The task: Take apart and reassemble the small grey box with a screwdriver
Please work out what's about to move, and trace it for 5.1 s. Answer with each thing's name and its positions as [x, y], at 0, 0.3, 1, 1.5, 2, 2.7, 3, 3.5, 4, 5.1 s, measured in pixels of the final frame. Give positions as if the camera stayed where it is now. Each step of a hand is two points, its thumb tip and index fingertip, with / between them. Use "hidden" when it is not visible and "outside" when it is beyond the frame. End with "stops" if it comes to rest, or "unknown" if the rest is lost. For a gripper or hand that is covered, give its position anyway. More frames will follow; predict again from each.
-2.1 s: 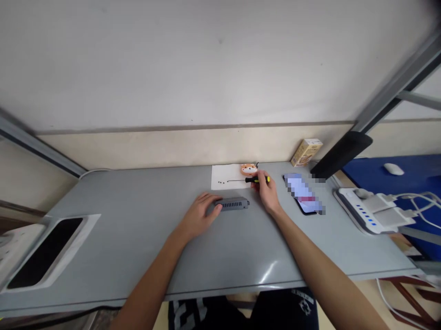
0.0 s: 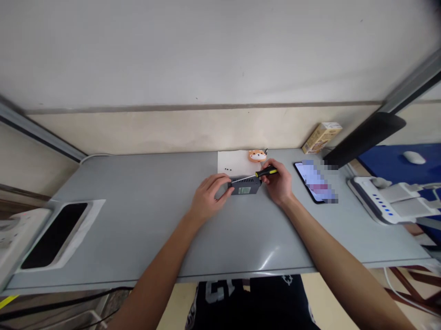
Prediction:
black and yellow screwdriver: [261, 173] [263, 173] [261, 175] [262, 175] [263, 175] [264, 174] [264, 174] [265, 171] [255, 170] [280, 171]
left hand: [230, 188]/[232, 182] [230, 188]/[232, 183] [232, 189]/[233, 184] [230, 188]/[232, 181] [229, 186]/[232, 184] [232, 187]/[233, 179] [231, 188]/[233, 180] [230, 188]/[231, 188] [223, 186]/[226, 190] [242, 185]/[245, 186]
right hand: [271, 161]/[266, 169] [273, 162]/[268, 169] [272, 163]/[266, 171] [273, 163]/[268, 171] [275, 163]/[270, 170] [275, 162]/[270, 170] [274, 163]/[270, 170] [276, 159]/[270, 167] [261, 162]/[256, 168] [290, 158]/[287, 165]

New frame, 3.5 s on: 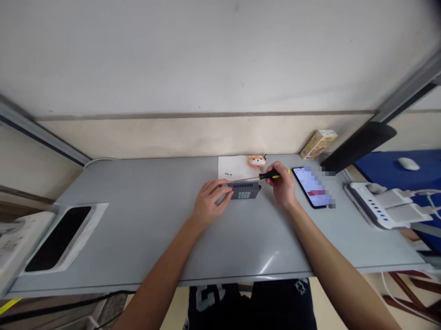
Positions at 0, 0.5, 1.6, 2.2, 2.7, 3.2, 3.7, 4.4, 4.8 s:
grey box cover: [243, 185] [238, 185] [243, 186] [243, 185] [243, 186] [242, 187] [240, 184] [247, 196] [248, 196]
black and yellow screwdriver: [265, 176] [255, 175] [278, 176] [278, 175] [276, 172] [251, 174] [260, 171] [276, 169] [283, 167]
tiny black screw: [228, 175] [228, 175] [228, 175] [228, 175] [228, 175] [228, 175] [231, 172] [245, 169] [252, 168]
left hand: [230, 192]/[232, 192] [224, 191]/[227, 194] [242, 190]/[245, 191] [244, 191]/[248, 189] [242, 191]/[250, 190] [244, 194]/[252, 191] [233, 190]/[236, 185] [241, 208]/[242, 185] [239, 207]/[242, 191]
right hand: [274, 165]/[269, 173] [260, 168]/[256, 173] [288, 164]/[286, 170] [288, 163]/[285, 170] [285, 161]/[281, 169] [256, 170]/[253, 173] [270, 162]/[261, 169] [287, 158]/[277, 165] [295, 157]/[288, 163]

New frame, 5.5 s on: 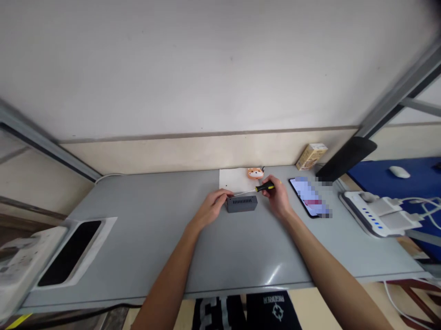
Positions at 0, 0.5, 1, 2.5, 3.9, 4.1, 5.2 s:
black and yellow screwdriver: [261, 188] [259, 191] [259, 190] [251, 186] [276, 188] [276, 187] [273, 184]
left hand: [228, 195]/[235, 198] [224, 197]/[231, 199] [226, 197]/[232, 199] [224, 198]/[227, 199] [243, 204]/[248, 199] [243, 204]/[247, 199] [235, 204]/[241, 198]
right hand: [269, 176]/[265, 184] [266, 178]/[262, 186] [266, 176]/[261, 185] [256, 181]/[252, 183] [282, 178]/[282, 181] stops

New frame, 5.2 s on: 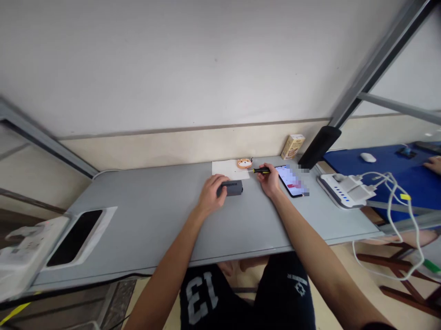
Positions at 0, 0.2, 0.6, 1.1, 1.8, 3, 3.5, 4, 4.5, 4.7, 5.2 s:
grey box base with circuit board: [232, 187] [229, 187] [229, 190] [230, 191] [232, 193] [231, 193] [231, 193] [231, 193] [232, 197] [229, 207] [228, 206]
grey box cover: [232, 189] [229, 190] [229, 187] [230, 188] [232, 191] [231, 191] [231, 191] [231, 191] [232, 195] [229, 204] [228, 204]
black and yellow screwdriver: [258, 171] [262, 173] [266, 181] [262, 197] [247, 203] [256, 200] [262, 195] [267, 186] [258, 171] [255, 174] [252, 176]
left hand: [225, 187]/[230, 182] [221, 188]/[221, 184] [220, 185]/[220, 181] [220, 183]/[223, 183] [222, 185]/[224, 185] [225, 206]/[227, 205] [216, 174]/[217, 173] [217, 180]/[219, 177] [226, 194]/[231, 186] [222, 187]/[229, 189] [231, 194]/[234, 188]
right hand: [265, 163]/[264, 167] [272, 165]/[265, 169] [272, 177]/[269, 180] [268, 188]/[265, 196] [249, 205]/[245, 203] [261, 195]/[256, 199] [269, 188]/[264, 193] [275, 176]/[269, 182] [263, 156]/[259, 166] [258, 159]/[255, 171] [252, 162]/[250, 174]

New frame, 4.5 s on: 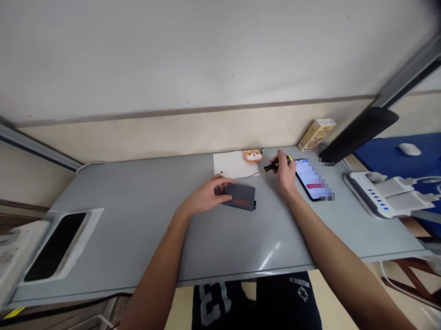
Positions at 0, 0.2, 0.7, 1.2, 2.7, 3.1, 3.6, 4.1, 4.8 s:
grey box base with circuit board: [238, 199] [234, 210] [233, 209] [227, 205] [225, 203] [225, 203] [226, 203] [234, 194] [234, 191]
grey box cover: [238, 196] [234, 207] [233, 207] [227, 203] [225, 201] [225, 201] [226, 201] [234, 191] [239, 191]
black and yellow screwdriver: [271, 167] [268, 171] [264, 175] [263, 176] [270, 168] [270, 168] [277, 167] [276, 180] [250, 192]
left hand: [231, 196]/[237, 185] [226, 187]/[235, 188] [237, 197]/[241, 188] [232, 187]/[239, 188] [225, 175]/[226, 174] [216, 174]/[218, 169] [234, 209]/[237, 189] [233, 207]/[232, 184] [238, 210]/[237, 181]
right hand: [279, 149]/[272, 161] [273, 153]/[268, 167] [265, 157]/[262, 172] [265, 160]/[262, 172] [278, 154]/[271, 163] [279, 153]/[273, 162] [287, 151]/[279, 162] [275, 164]/[276, 177] [249, 181]/[250, 192]

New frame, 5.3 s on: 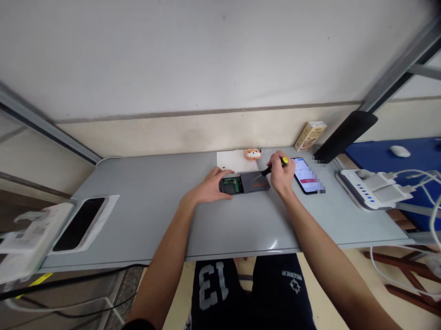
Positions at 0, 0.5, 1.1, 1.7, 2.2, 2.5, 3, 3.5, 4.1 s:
black and yellow screwdriver: [268, 170] [265, 172] [257, 174] [252, 170] [251, 160] [250, 160] [253, 160] [253, 159] [250, 161]
left hand: [233, 199]/[235, 174] [230, 199]/[235, 175] [239, 194]/[240, 182] [239, 193]/[240, 186] [239, 193]/[240, 188] stops
right hand: [271, 157]/[269, 168] [269, 157]/[267, 169] [258, 162]/[258, 174] [255, 161]/[255, 158] [255, 141]/[251, 150] [258, 146]/[251, 152] [258, 144]/[256, 152] [261, 143]/[256, 152] [256, 148]/[252, 155]

